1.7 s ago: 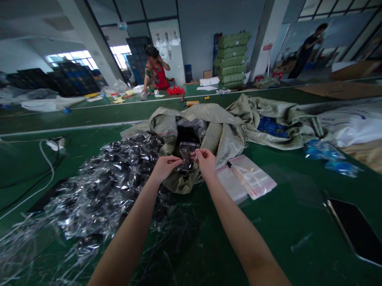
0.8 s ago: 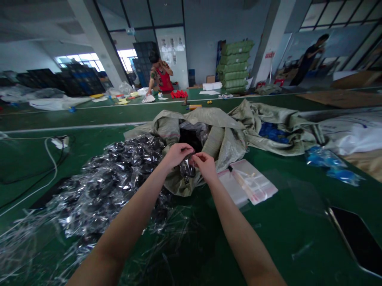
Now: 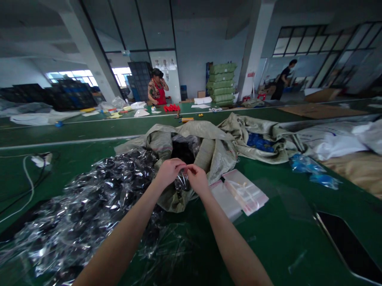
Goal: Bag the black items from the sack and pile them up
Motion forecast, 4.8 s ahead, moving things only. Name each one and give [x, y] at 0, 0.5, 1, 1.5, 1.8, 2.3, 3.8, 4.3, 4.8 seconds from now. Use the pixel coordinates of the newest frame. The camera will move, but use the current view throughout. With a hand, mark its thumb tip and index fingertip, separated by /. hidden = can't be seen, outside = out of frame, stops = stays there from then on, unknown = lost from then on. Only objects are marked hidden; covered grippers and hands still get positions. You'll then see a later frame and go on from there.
black round item in clear bag: [182, 180] [182, 180] [182, 173] [184, 174] [183, 174] [178, 170] [177, 176] [180, 176] [178, 178]
left hand: [185, 165]/[187, 169] [182, 165]/[185, 167] [153, 153]/[152, 156] [180, 174]/[180, 174] [176, 171]/[178, 175] [169, 166]/[171, 167] [168, 168]/[168, 170] [174, 177]/[176, 177] [170, 175]/[172, 173]
right hand: [188, 171]/[183, 170] [186, 169]/[183, 171] [191, 164]/[189, 165] [194, 162]/[194, 163] [194, 162]/[194, 163] [187, 167]/[188, 166] [184, 169]/[185, 171] [186, 166]/[188, 169] [185, 172]/[185, 169]

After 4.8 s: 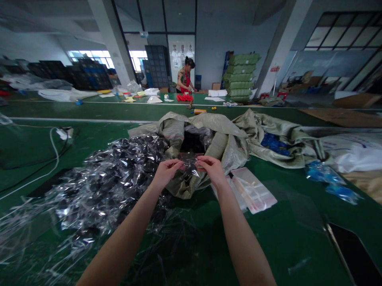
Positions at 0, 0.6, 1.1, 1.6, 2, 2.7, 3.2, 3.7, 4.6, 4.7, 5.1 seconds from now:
black round disc: hidden hidden hidden hidden hidden hidden hidden [193, 162] [195, 171] [195, 170] [192, 168]
small clear plastic bag: hidden hidden hidden hidden hidden hidden [225, 193] [218, 178] [203, 175] stops
left hand: [183, 163]/[184, 162] [181, 164]/[183, 162] [180, 161]/[182, 164] [182, 163]/[181, 168] [180, 162]/[178, 166] unknown
right hand: [198, 162]/[197, 159] [199, 164]/[196, 160] [198, 165]/[194, 162] [200, 159]/[196, 155] [192, 162]/[193, 163] [209, 166]/[209, 167] [225, 192]/[223, 195] [230, 174]/[227, 176] [203, 163]/[203, 167] stops

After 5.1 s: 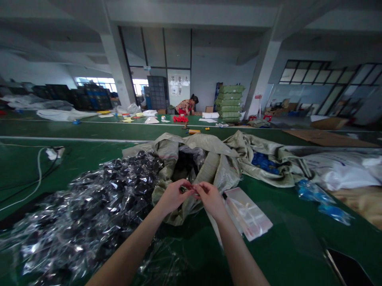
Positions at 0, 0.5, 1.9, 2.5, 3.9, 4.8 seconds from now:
black round disc: [184, 190] [184, 191] [179, 188] [176, 183] [180, 181] [185, 179]
small clear plastic bag: [195, 195] [192, 196] [156, 181] [170, 186] [170, 175] [185, 182]
left hand: [195, 191]/[193, 189] [187, 189]/[188, 189] [157, 175]/[156, 177] [170, 184]/[171, 184] [174, 181]/[174, 185] [178, 177]/[179, 182]
right hand: [194, 185]/[195, 190] [194, 186]/[196, 187] [179, 192]/[179, 188] [178, 187]/[179, 178] [183, 187]/[180, 176] [190, 172]/[190, 175]

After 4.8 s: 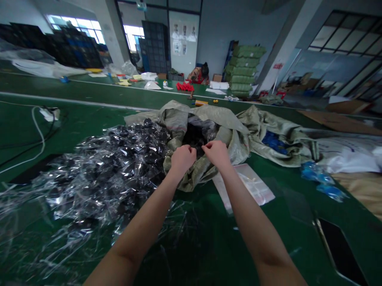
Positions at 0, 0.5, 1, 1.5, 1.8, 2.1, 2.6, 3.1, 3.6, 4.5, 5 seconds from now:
black round disc: [199, 152] [199, 152] [199, 151] [196, 156] [192, 160] [192, 158] [191, 168] [190, 168] [189, 165] [188, 164] [193, 166]
small clear plastic bag: [199, 155] [199, 154] [199, 154] [196, 158] [192, 160] [192, 158] [189, 162] [188, 162] [188, 160] stops
left hand: [192, 149]/[192, 155] [190, 146]/[190, 151] [190, 148]/[192, 154] [192, 153]/[192, 159] [190, 153]/[186, 148] [190, 152]/[190, 157] [187, 150]/[186, 154] [185, 149]/[185, 154] [185, 148]/[184, 153] [185, 144]/[183, 150] [186, 147]/[184, 147]
right hand: [204, 146]/[204, 148] [205, 146]/[204, 148] [205, 145]/[203, 147] [200, 149]/[199, 151] [195, 153]/[195, 155] [197, 151]/[198, 155] [187, 164]/[193, 163] [191, 160]/[195, 162] [194, 158]/[194, 160] [200, 155]/[199, 156] [199, 155]/[198, 155]

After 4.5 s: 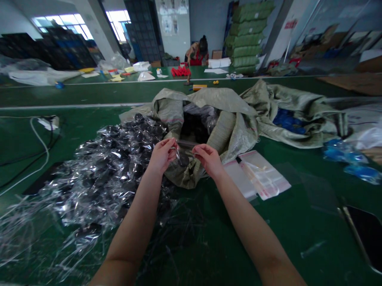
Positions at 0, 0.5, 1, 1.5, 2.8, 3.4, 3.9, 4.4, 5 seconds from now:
black round disc: [184, 160] [191, 161] [194, 162] [196, 161] [196, 152] stops
small clear plastic bag: [184, 155] [188, 155] [194, 159] [197, 159] [197, 147] [195, 146] [194, 152] stops
left hand: [177, 139]/[176, 146] [180, 141]/[179, 142] [196, 146]/[197, 149] [194, 144]/[196, 146] [188, 144]/[189, 148] [186, 142]/[186, 145] [185, 146]/[185, 145] [191, 153]/[188, 145] [193, 151]/[192, 151]
right hand: [196, 148]/[196, 150] [196, 149]/[195, 149] [198, 148]/[197, 150] [200, 149]/[198, 152] [213, 136]/[213, 138] [206, 143]/[207, 144] [205, 147]/[205, 146] stops

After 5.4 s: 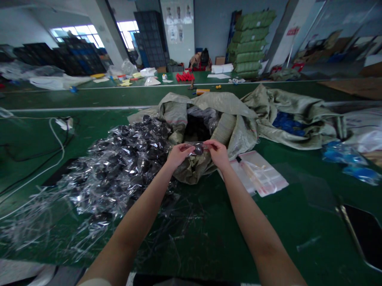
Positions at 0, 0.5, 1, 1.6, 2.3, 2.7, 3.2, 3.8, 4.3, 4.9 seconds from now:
black round disc: [199, 149] [198, 148] [198, 147] [197, 146] [199, 146] [198, 147] [197, 147] [147, 122] stops
small clear plastic bag: [198, 148] [196, 146] [196, 145] [197, 144] [197, 145] [196, 146] [196, 146] [146, 124] stops
left hand: [195, 147]/[194, 148] [195, 146]/[193, 147] [193, 141]/[192, 148] [195, 144]/[193, 145] [192, 142]/[192, 145] [191, 142]/[188, 148] [190, 142]/[186, 148] [151, 125]/[148, 132] [198, 141]/[195, 138] [204, 140]/[201, 138]
right hand: [207, 145]/[203, 145] [203, 147]/[203, 143] [204, 146]/[204, 142] [201, 143]/[200, 142] [206, 139]/[202, 141] [204, 140]/[203, 143] [201, 142]/[201, 144] [204, 143]/[202, 145] [210, 153]/[208, 153] [227, 170]/[231, 168]

